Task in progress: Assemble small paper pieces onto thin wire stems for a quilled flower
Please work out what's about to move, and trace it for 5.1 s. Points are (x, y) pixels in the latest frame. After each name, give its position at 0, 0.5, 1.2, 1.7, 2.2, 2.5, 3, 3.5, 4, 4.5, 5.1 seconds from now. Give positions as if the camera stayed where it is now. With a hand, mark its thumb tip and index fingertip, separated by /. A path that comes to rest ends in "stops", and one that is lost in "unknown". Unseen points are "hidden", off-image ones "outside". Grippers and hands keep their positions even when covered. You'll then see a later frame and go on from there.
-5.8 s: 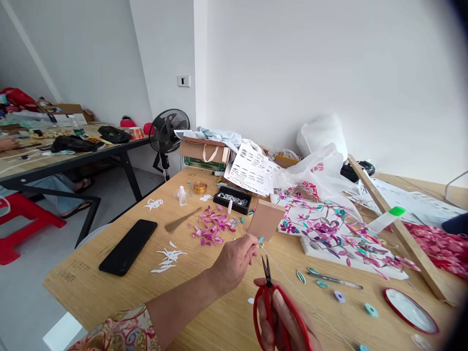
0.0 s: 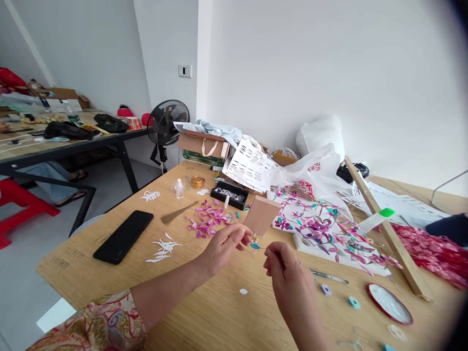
blue petal on thin wire stem: (255, 246) (262, 251) (264, 251) (264, 250) (262, 248) (262, 249) (263, 251) (266, 255) (268, 258) (263, 253) (266, 261)
left hand: (244, 230)/(253, 238) (265, 248)/(264, 256) (266, 249)/(266, 257) (265, 250)/(269, 255) (260, 247)/(262, 253) (265, 248)/(263, 253) (268, 251)/(265, 256) (268, 253)/(266, 258) (268, 259)/(267, 266) (268, 254)/(263, 257) (264, 261)/(266, 268)
right hand: (270, 251)/(268, 258) (269, 254)/(266, 261) (273, 255)/(270, 262) (270, 252)/(268, 260) (279, 249)/(279, 254) (274, 262)/(269, 256) (277, 259)/(271, 250) (279, 266)/(267, 261) (270, 255)/(273, 266) (278, 268)/(269, 256) (271, 260)/(270, 273)

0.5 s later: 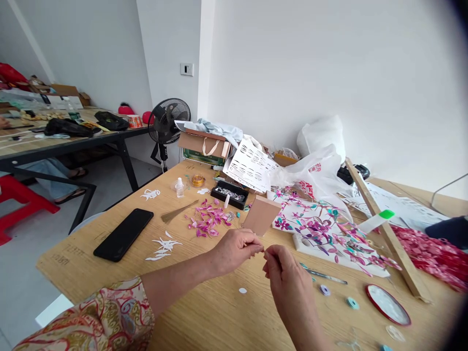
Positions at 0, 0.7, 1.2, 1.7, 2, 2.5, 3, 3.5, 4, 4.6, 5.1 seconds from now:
blue petal on thin wire stem: (262, 251) (264, 251) (264, 250) (261, 247) (262, 248) (263, 251) (266, 254) (268, 257) (263, 253) (265, 261) (261, 251)
left hand: (264, 248)/(264, 256) (266, 248)/(266, 256) (265, 250)/(269, 255) (259, 247)/(261, 253) (265, 248)/(263, 252) (267, 250)/(265, 255) (267, 253)/(266, 258) (267, 259)/(267, 265) (267, 253)/(263, 257) (263, 260)/(265, 268) (263, 250)/(259, 255)
right hand: (268, 253)/(265, 261) (273, 254)/(269, 262) (270, 252)/(267, 259) (279, 249)/(279, 254) (274, 261)/(268, 256) (276, 258)/(271, 249) (279, 265)/(267, 261) (270, 254)/(272, 265) (278, 268)/(269, 255) (270, 260)/(269, 272) (287, 266)/(282, 257)

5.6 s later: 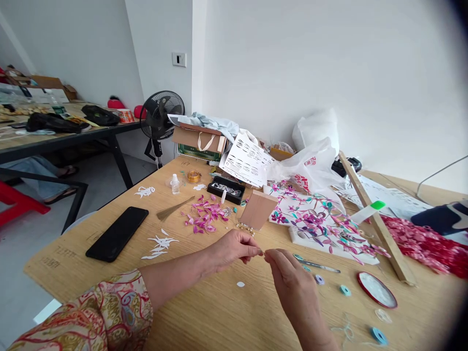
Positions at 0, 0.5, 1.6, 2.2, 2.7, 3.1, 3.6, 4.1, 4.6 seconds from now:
blue petal on thin wire stem: (262, 253) (261, 249) (263, 256) (264, 256) (264, 259) (263, 255) (256, 250) (259, 252) (255, 246)
left hand: (266, 250)/(261, 257) (261, 250)/(264, 250) (264, 252)/(262, 257) (265, 257)/(262, 264) (265, 254)/(261, 260) (263, 256)/(260, 264) (261, 247)/(258, 253) (261, 252)/(257, 258) (257, 244)/(253, 251)
right hand: (272, 258)/(263, 259) (266, 249)/(266, 257) (280, 266)/(264, 255) (268, 254)/(271, 265) (273, 266)/(261, 257) (267, 254)/(267, 265) (274, 259)/(270, 247) (265, 254)/(261, 259) (281, 250)/(279, 248)

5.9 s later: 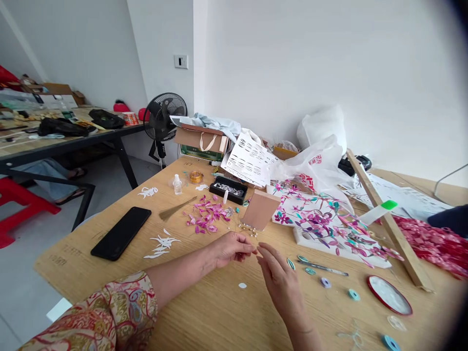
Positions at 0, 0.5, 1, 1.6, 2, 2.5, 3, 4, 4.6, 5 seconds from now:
left hand: (258, 248)/(256, 254) (259, 255)/(255, 259) (257, 259)/(255, 265) (258, 250)/(256, 255) (262, 254)/(256, 259) (257, 254)/(256, 262) (247, 226)/(256, 245) (260, 257)/(260, 263) (260, 255)/(256, 257) (258, 250)/(254, 253)
right hand: (263, 261)/(255, 249) (264, 257)/(260, 263) (266, 256)/(265, 267) (264, 259)/(257, 251) (265, 260)/(256, 257) (264, 255)/(261, 263) (270, 260)/(265, 262) (263, 257)/(260, 265) (282, 255)/(279, 258) (265, 260)/(256, 252)

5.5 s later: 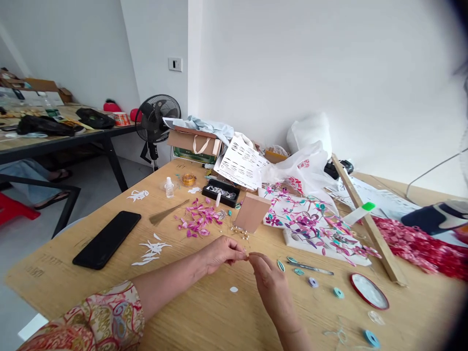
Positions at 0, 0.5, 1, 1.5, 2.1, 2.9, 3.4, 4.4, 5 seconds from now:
right hand: (257, 264)/(245, 261) (261, 257)/(260, 266) (256, 263)/(247, 255) (255, 261)/(250, 265) (255, 266)/(247, 256) (257, 260)/(255, 266) (271, 259)/(268, 259) (260, 258)/(260, 268) (258, 266)/(249, 265)

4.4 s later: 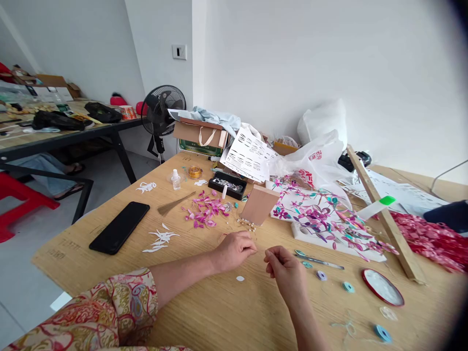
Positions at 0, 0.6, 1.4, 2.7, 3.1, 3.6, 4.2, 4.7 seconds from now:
right hand: (268, 250)/(267, 260) (266, 258)/(256, 256) (262, 258)/(254, 248) (265, 259)/(254, 251) (262, 252)/(261, 259) (260, 251)/(259, 256) (266, 260)/(254, 253) (269, 251)/(267, 260)

